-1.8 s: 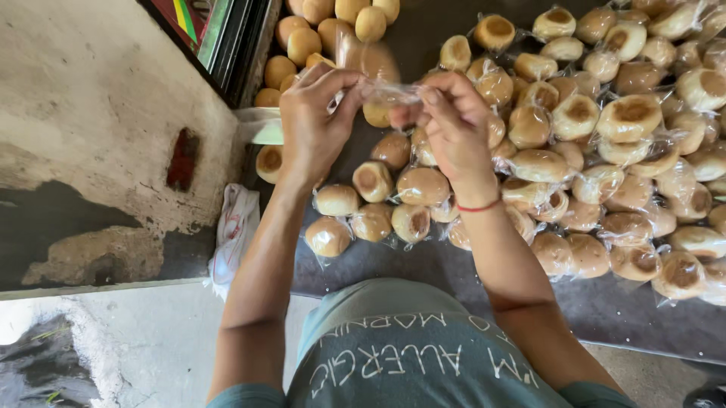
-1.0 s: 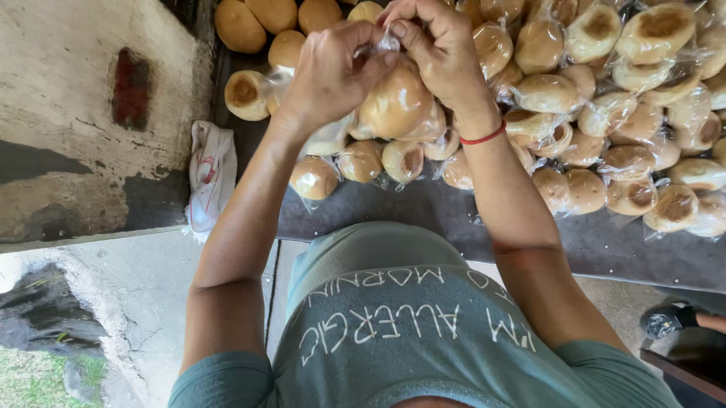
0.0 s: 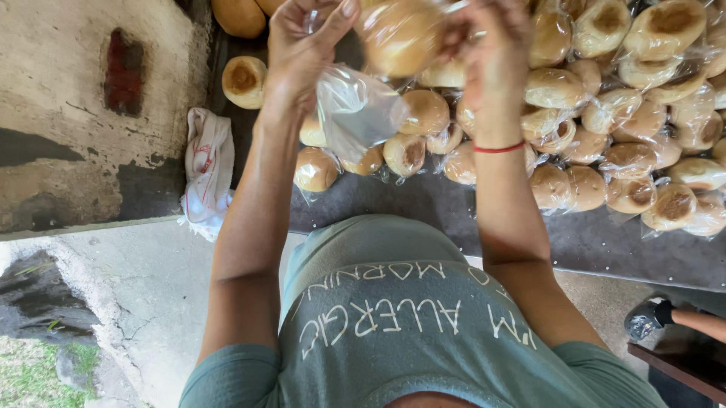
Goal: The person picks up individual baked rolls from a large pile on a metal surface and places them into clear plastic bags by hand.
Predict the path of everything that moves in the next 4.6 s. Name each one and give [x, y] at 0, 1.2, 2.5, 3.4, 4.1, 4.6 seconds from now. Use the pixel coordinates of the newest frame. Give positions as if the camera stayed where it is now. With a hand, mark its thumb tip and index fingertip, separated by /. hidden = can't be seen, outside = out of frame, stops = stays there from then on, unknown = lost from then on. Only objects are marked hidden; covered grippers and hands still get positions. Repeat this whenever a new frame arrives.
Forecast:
bunch of clear plastic bags: [355, 111] [338, 141] [305, 116] [252, 116] [254, 136] [299, 69]
golden bread roll: [369, 11] [369, 11] outside [319, 136] [371, 89] [377, 135]
clear plastic bag: hidden [380, 62] [289, 55] [337, 120] [373, 92] [382, 124]
left hand: [350, 7]/[349, 12] [366, 60]/[368, 58] [312, 54]/[294, 4] [309, 113]/[332, 86] [352, 96]/[339, 103] [376, 98]/[382, 86]
right hand: [475, 8]/[472, 9] [399, 49]/[403, 57] [328, 12]/outside [373, 106]/[375, 104] [369, 127]/[373, 126] [398, 91]/[399, 90]

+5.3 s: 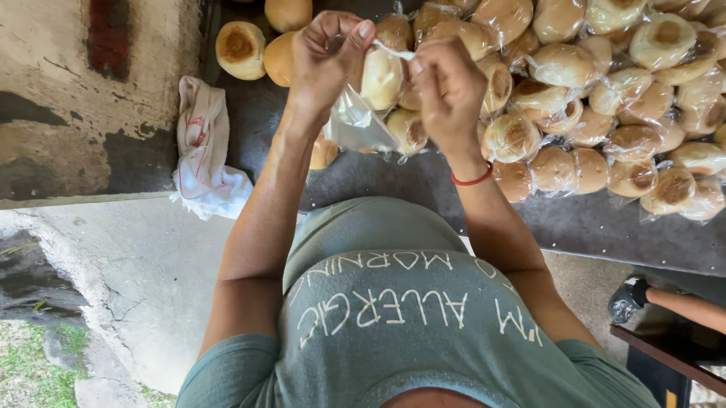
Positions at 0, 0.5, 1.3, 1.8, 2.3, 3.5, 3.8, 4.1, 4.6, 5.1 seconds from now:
bunch of clear plastic bags: [357, 122] [365, 108] [353, 149] [163, 104] [285, 138] [221, 82] [227, 97] [306, 140] [312, 154] [249, 82]
golden bread roll: [284, 59] [284, 59] [284, 59] [255, 75] [286, 27] [316, 53] [342, 148] [352, 112] [357, 109] [356, 95]
clear plastic bag: hidden [374, 53] [341, 80] [172, 83] [266, 81] [318, 55] [343, 129] [360, 117] [357, 97] [358, 84]
left hand: [368, 26]/[365, 35] [375, 43]/[372, 27] [312, 79]/[317, 85] [189, 101]/[195, 81] [287, 79]/[272, 38] [292, 80]/[315, 53] [313, 84]/[314, 65] [308, 60]/[310, 60] [346, 81]/[357, 76] [350, 60]/[348, 50]
right hand: [416, 61]/[416, 64] [373, 72]/[373, 52] [351, 62]/[359, 62] [252, 79]/[262, 48] [299, 26]/outside [352, 65]/[345, 43] [359, 79]/[360, 87] [379, 62]/[375, 66] [360, 63]/[351, 57] [364, 65]/[354, 50]

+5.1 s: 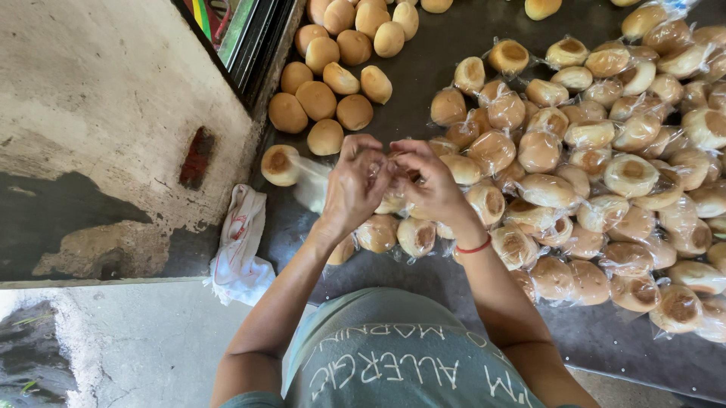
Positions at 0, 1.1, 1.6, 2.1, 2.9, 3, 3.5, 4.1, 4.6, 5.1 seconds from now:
bunch of clear plastic bags: [313, 184] [394, 206] [386, 210] [368, 235] [378, 226] [365, 220] [341, 201] [334, 214] [311, 193] [305, 176]
golden bread roll: [392, 195] [635, 98] [618, 80] [618, 80] hidden hidden hidden hidden hidden hidden
clear plastic bag: [391, 187] [634, 98] [618, 80] [618, 80] hidden hidden hidden hidden hidden hidden
golden bread roll: [354, 111] [354, 111] [354, 111] [354, 111] [354, 111] [354, 111] [353, 103] [367, 150] [379, 179] [390, 215]
clear plastic bag: hidden hidden [408, 173] [406, 169] [384, 165] [365, 162] [321, 150] [351, 170] [375, 188] [390, 201]
left hand: [389, 171]/[388, 164] [402, 150]/[396, 143] [396, 159]/[393, 142] [384, 173]/[386, 172] [366, 168]/[370, 171] [349, 165]/[349, 159] [321, 156]/[317, 140] [350, 170]/[350, 129] [376, 197]/[376, 148] [370, 169]/[374, 166]
right hand: [398, 174]/[391, 164] [400, 190]/[401, 178] [421, 168]/[417, 170] [420, 164]/[433, 171] [397, 155]/[401, 157] [375, 145]/[380, 146] [339, 99]/[368, 87] [363, 179]/[364, 131] [385, 191]/[378, 157] [404, 170]/[403, 176]

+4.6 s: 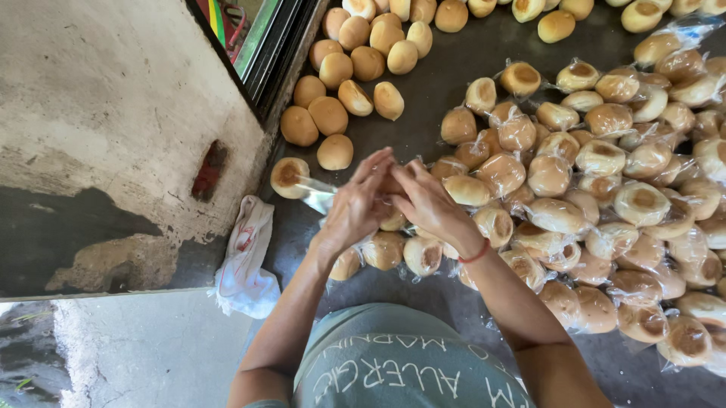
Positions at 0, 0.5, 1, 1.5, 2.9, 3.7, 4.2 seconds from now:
bunch of clear plastic bags: [320, 197] [315, 180] [326, 206] [329, 192] [394, 171] [381, 226] [392, 220]
golden bread roll: [388, 187] [398, 221] [404, 151] [411, 218] hidden [549, 79] [549, 79]
clear plastic bag: [383, 195] [398, 206] [404, 149] [410, 213] hidden [549, 79] [549, 79]
clear plastic bag: hidden hidden hidden hidden [420, 165] [405, 166] [425, 144]
left hand: [384, 204]/[386, 156] [380, 176]/[384, 173] [380, 168]/[379, 169] [404, 195]/[404, 179] [406, 141]/[388, 118] [376, 161]/[383, 167] [391, 153]/[402, 142]
right hand: [394, 199]/[388, 165] [413, 179]/[412, 185] [404, 190]/[406, 188] [415, 177]/[411, 176] [402, 166]/[404, 158] [425, 158]/[428, 164] [453, 144]/[445, 152]

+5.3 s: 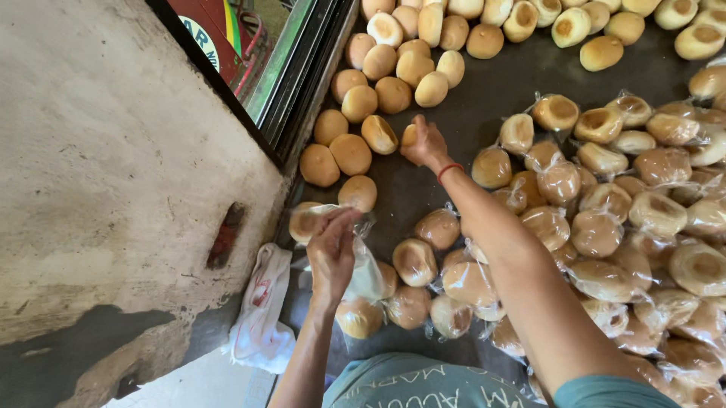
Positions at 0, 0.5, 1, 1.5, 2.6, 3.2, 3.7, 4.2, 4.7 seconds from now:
bunch of clear plastic bags: [357, 270] [395, 298] [354, 303] [356, 317] [410, 344] [369, 287] [444, 357] [416, 327] [429, 359]
golden bread roll: [412, 138] [440, 233] [438, 286] [440, 327] [470, 332] [460, 308] [465, 306] [457, 286] [463, 318]
clear plastic bag: [346, 221] [402, 248] [427, 274] [436, 296] [462, 306] [455, 288] [458, 287] [454, 273] [460, 301]
left hand: [352, 229]/[356, 215] [415, 251]/[411, 212] [414, 288]/[431, 250] [419, 301]/[435, 288] [462, 306]/[458, 293] [462, 292]/[463, 277] [459, 283]/[458, 274] [434, 259]/[425, 262] [459, 295]/[459, 285]
right hand: [401, 150]/[413, 115] [428, 249]/[457, 196] [433, 294]/[432, 261] [479, 306]/[475, 300] [465, 281]/[463, 280] [473, 276]/[472, 273] [460, 286]/[456, 273] [491, 273]/[490, 272] [471, 277]/[469, 276]

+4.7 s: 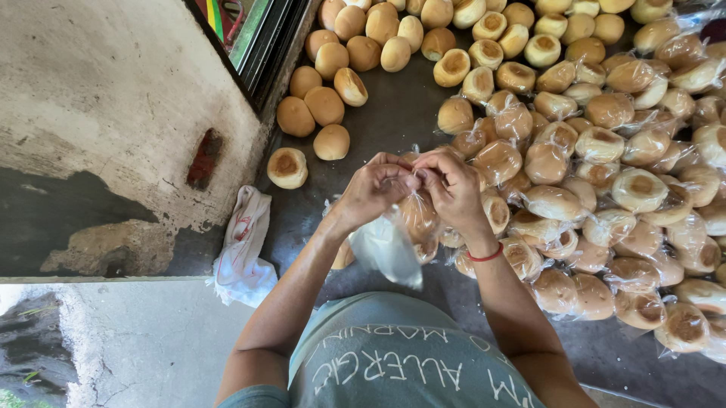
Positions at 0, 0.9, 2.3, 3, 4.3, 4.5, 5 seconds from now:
bunch of clear plastic bags: [386, 246] [399, 232] [383, 236] [357, 236] [282, 210] [313, 234] [302, 213]
golden bread roll: [417, 215] hidden [610, 170] stops
clear plastic bag: [417, 207] hidden [610, 170] stops
golden bread roll: [331, 142] [331, 142] [331, 142] [331, 142] [349, 166] [349, 176] [371, 209]
clear plastic bag: hidden [406, 184] [413, 185] [346, 172] [336, 187] [341, 190] [370, 202]
left hand: [413, 187]/[414, 181] [411, 171]/[406, 170] [406, 180]/[402, 173] [327, 181]/[325, 182] [332, 191]/[334, 146] [329, 194]/[338, 152] [347, 191]/[352, 169]
right hand: [424, 171]/[421, 170] [431, 184]/[427, 180] [433, 173]/[430, 181] [359, 155]/[362, 156] [349, 192]/[335, 143] [358, 201]/[342, 161] [387, 196]/[383, 198]

